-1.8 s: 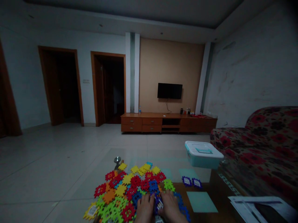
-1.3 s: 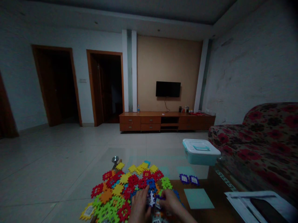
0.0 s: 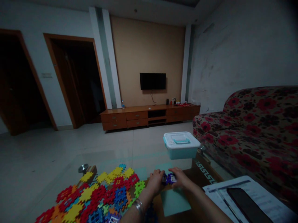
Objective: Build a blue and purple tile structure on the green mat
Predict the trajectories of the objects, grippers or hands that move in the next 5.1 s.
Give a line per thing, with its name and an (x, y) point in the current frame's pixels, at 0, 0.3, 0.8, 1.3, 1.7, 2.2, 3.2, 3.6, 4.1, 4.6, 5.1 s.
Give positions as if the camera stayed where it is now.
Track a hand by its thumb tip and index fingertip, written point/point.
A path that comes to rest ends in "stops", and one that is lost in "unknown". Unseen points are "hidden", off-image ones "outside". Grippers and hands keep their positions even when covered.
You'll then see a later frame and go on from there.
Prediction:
purple window tile: (114, 219) (114, 219) (130, 207) (144, 197) (154, 189) (164, 181) stops
blue tile: outside outside outside outside outside outside outside (182, 199) (180, 200) stops
blue tile: hidden hidden hidden (119, 211) (119, 211) (119, 211) (106, 217) (163, 203) (169, 202) (168, 201) (166, 200)
blue tile: (147, 207) (147, 207) (147, 207) (147, 207) (147, 207) (147, 207) (147, 207) (147, 207) (147, 207) (147, 207) (149, 216)
left hand: (163, 187)/(165, 173) (164, 188)/(164, 173) (130, 211)/(136, 195) outside (153, 203)/(155, 182) (166, 190)/(166, 180) outside/(114, 203) (163, 212)/(165, 202) (171, 215)/(172, 208) (143, 206)/(149, 190) (116, 211)/(124, 195)
right hand: (175, 187)/(168, 171) (173, 188)/(165, 173) (153, 208)/(146, 197) outside outside outside outside/(158, 222) (187, 207)/(181, 192) (185, 209)/(176, 200) (164, 209)/(155, 193) outside/(148, 201)

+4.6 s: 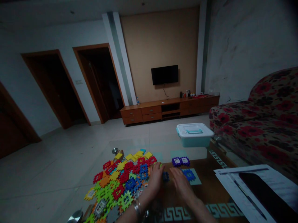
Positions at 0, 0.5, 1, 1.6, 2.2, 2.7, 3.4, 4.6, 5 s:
blue tile: (165, 177) (166, 183) (176, 178) (188, 173) hidden hidden hidden hidden hidden
blue tile: (144, 169) (145, 171) (170, 170) (180, 172) stops
blue tile: hidden hidden hidden hidden hidden hidden hidden (136, 201) (188, 171)
red tile: hidden hidden hidden hidden (172, 171) (158, 170) (159, 180) stops
left hand: (161, 176)/(165, 166) (142, 177)/(146, 168) (166, 176)/(170, 166) (180, 178)/(182, 169) (172, 177)/(173, 170) (161, 175)/(160, 167) (140, 183)/(146, 173) unknown
right hand: (177, 180)/(170, 169) (171, 191)/(165, 173) unknown

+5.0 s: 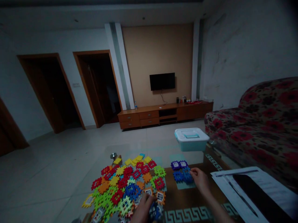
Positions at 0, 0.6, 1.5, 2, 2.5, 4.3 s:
blue tile: (132, 190) (132, 190) (132, 190) (132, 189) (123, 182) (179, 172)
right hand: (189, 171)/(188, 173) (191, 180)/(188, 171) (193, 178)/(188, 169) (144, 200)/(137, 186) (137, 196)/(134, 191) unknown

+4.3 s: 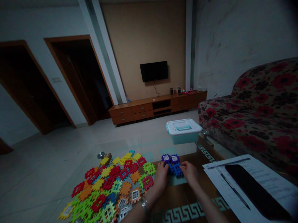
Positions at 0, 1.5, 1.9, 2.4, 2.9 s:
left hand: (167, 177)/(171, 171) (148, 193)/(154, 180) (104, 199)/(110, 189) (88, 208)/(93, 199) outside

